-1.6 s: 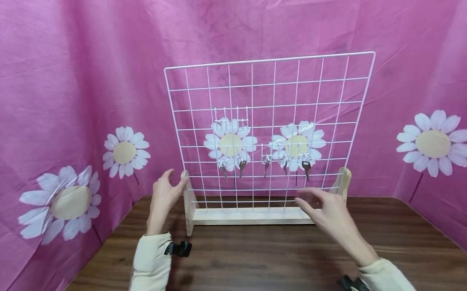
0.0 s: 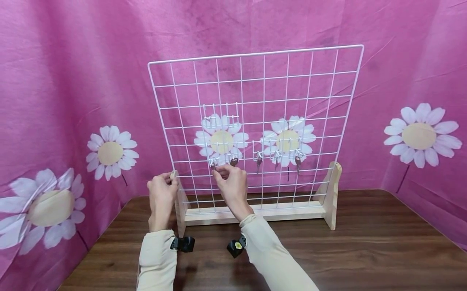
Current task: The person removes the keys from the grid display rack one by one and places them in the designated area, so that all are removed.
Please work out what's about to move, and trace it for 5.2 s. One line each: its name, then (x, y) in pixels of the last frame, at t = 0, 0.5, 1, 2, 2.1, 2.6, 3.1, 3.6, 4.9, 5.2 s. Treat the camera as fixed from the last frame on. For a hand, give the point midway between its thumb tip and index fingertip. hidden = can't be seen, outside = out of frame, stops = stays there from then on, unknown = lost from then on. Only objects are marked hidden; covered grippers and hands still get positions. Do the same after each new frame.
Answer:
silver key: (213, 167) (213, 165) (213, 166) (218, 174) (219, 175) (222, 195) (229, 210) (233, 232) (234, 259) (233, 257)
right hand: (217, 171) (218, 169) (217, 170) (223, 180) (222, 180) (227, 199) (234, 211) (239, 234) (242, 259) (242, 259)

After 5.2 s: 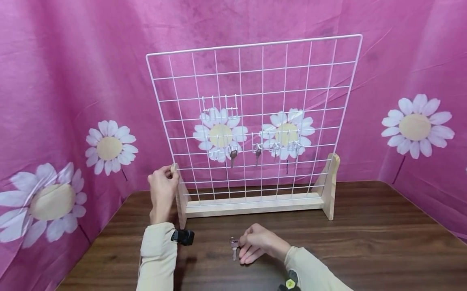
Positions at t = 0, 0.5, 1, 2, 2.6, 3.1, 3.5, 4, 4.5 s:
right hand: (242, 249) (243, 249) (245, 247) (243, 206) (236, 161) (237, 159) (236, 161) (238, 158) (234, 163)

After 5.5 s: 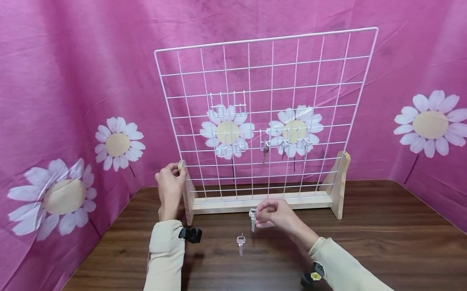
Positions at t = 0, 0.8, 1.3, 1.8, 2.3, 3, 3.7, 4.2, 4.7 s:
silver key: (253, 217) (253, 243) stops
right hand: (260, 216) (259, 241) (258, 242) (258, 241) (258, 240) (256, 241) (271, 163) (270, 153) (271, 155)

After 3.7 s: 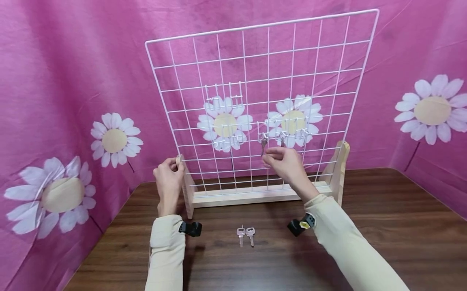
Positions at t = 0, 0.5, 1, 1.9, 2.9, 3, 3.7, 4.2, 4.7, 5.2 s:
silver key: (263, 145) (263, 148) (261, 149) (268, 177) (262, 228) (262, 232) (261, 237) stops
right hand: (269, 155) (268, 145) (269, 147) (276, 176) (270, 229) (270, 231) (268, 235) (272, 237) (270, 244) (288, 170)

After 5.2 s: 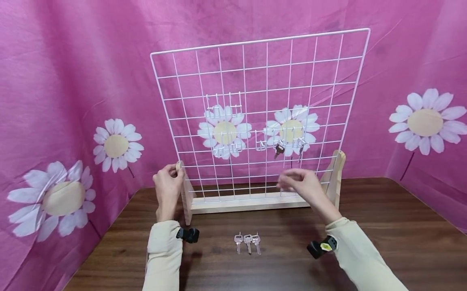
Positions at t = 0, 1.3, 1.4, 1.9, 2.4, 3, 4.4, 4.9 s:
silver key: (279, 150) (278, 157) (277, 157) (280, 164) (280, 189) (267, 232) (265, 241) (265, 242)
right hand: (286, 177) (287, 155) (288, 155) (290, 161) (289, 189) (273, 232) (278, 247) (275, 251)

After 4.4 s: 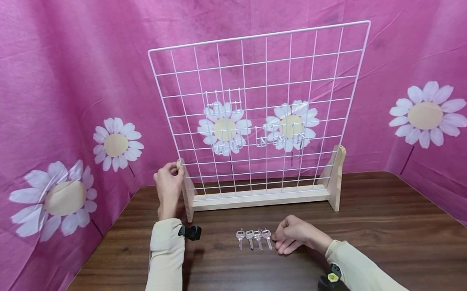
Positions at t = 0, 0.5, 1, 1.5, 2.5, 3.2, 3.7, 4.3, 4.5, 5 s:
silver key: (301, 145) (301, 145) (301, 145) (302, 146) (301, 151) (308, 157) (305, 170) (297, 189) (293, 200) (282, 225)
right hand: (280, 242) (277, 246) (291, 203) (311, 146) (312, 148) (322, 156) (318, 169) (310, 188) (305, 198) (291, 225)

